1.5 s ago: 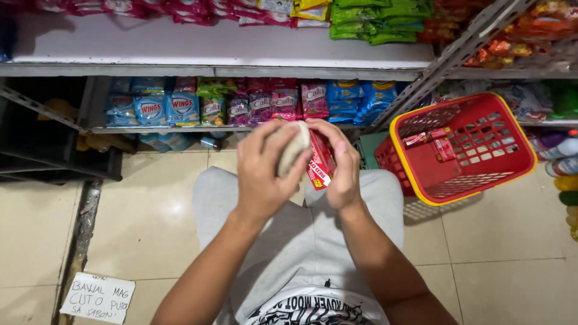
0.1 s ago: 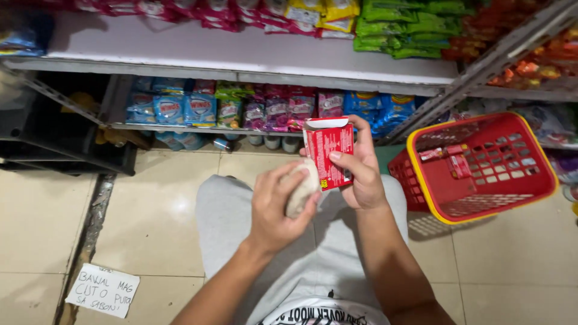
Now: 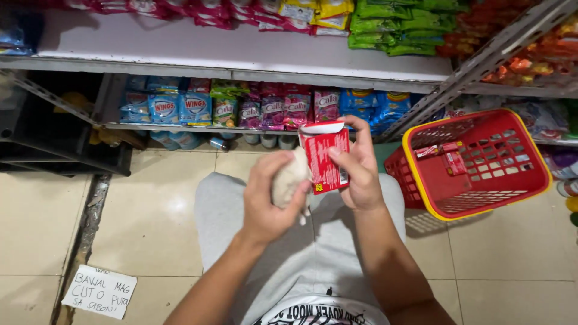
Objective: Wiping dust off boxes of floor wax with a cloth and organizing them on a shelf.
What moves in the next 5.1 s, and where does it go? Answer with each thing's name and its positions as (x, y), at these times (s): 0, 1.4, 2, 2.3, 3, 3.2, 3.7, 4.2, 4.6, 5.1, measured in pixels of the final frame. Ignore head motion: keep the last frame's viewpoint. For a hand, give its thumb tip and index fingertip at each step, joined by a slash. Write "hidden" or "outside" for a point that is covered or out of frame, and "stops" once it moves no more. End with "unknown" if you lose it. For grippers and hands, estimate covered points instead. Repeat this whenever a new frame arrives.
red floor wax box: (326, 157) (315, 172) (318, 173) (323, 176) (322, 180) (323, 180) (324, 183) (324, 184) (323, 185) (325, 190)
off-white wiping cloth: (290, 179) (286, 185) (289, 187) (291, 189) (288, 192) (288, 193) (286, 194) (286, 196) (285, 197) (288, 201)
left hand: (307, 184)/(287, 156) (307, 190)/(296, 167) (308, 192)/(299, 169) (312, 196)/(303, 172) (311, 197)/(302, 175) (311, 199)/(302, 176) (309, 200)/(301, 178) (309, 203)/(301, 180) (309, 204)/(300, 181) (310, 210)/(302, 184)
right hand: (334, 152)/(344, 119) (328, 164)/(330, 159) (333, 178)/(331, 163) (333, 172)/(333, 151) (335, 165)/(325, 158) (338, 162)/(324, 159) (346, 172)/(340, 151) (347, 173)/(337, 158) (346, 176)/(337, 164) (347, 176)/(340, 168)

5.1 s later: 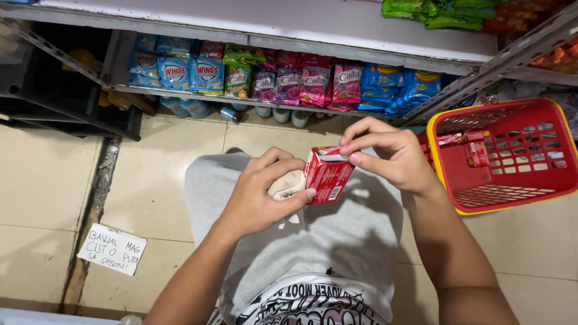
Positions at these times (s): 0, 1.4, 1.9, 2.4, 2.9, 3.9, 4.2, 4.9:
red floor wax box: (328, 175) (314, 138) (307, 142) (306, 144) (304, 139) (314, 142) (304, 138) (305, 160)
off-white wiping cloth: (287, 185) (278, 159) (283, 163) (277, 163) (272, 160) (265, 165) (268, 166) (264, 145)
left hand: (310, 196)/(303, 167) (322, 183)/(314, 165) (330, 184)/(328, 165) (320, 183)/(316, 168) (318, 183)/(316, 168) (302, 177)/(294, 147) (319, 183)/(319, 158) (307, 146)/(300, 121)
right hand: (353, 161)/(345, 152) (352, 132)/(325, 111) (335, 137)/(313, 130) (333, 135)/(308, 132) (338, 136)/(306, 113) (345, 130)/(320, 106) (345, 123)/(320, 103) (328, 125)/(296, 114)

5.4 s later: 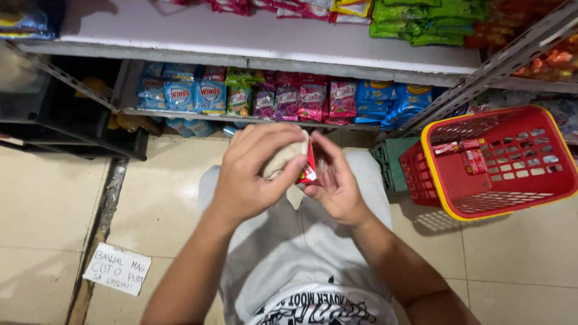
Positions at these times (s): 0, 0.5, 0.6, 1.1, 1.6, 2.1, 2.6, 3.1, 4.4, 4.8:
red floor wax box: (307, 164) (318, 171) (321, 162) (316, 168) (308, 153) (310, 154) (298, 135) (307, 146) (293, 131) (295, 135)
off-white wiping cloth: (283, 157) (288, 167) (293, 177) (286, 168) (269, 168) (281, 177) (270, 157) (255, 157) (281, 162) (266, 149)
left hand: (302, 160)/(297, 139) (305, 173)/(306, 150) (314, 190)/(316, 168) (304, 172)/(300, 151) (307, 186)/(306, 168) (318, 197)/(317, 181) (308, 176)/(309, 170) (296, 168)/(285, 154) (324, 176)/(319, 161) (294, 153)/(285, 140)
right hand: (308, 191)/(316, 134) (306, 193)/(322, 130) (313, 185)/(328, 126) (306, 172)/(308, 133) (315, 137)/(311, 126) (320, 137)/(317, 122) (316, 124)/(300, 126) (312, 134)/(301, 120) (331, 130)/(297, 132) (332, 135)/(303, 127)

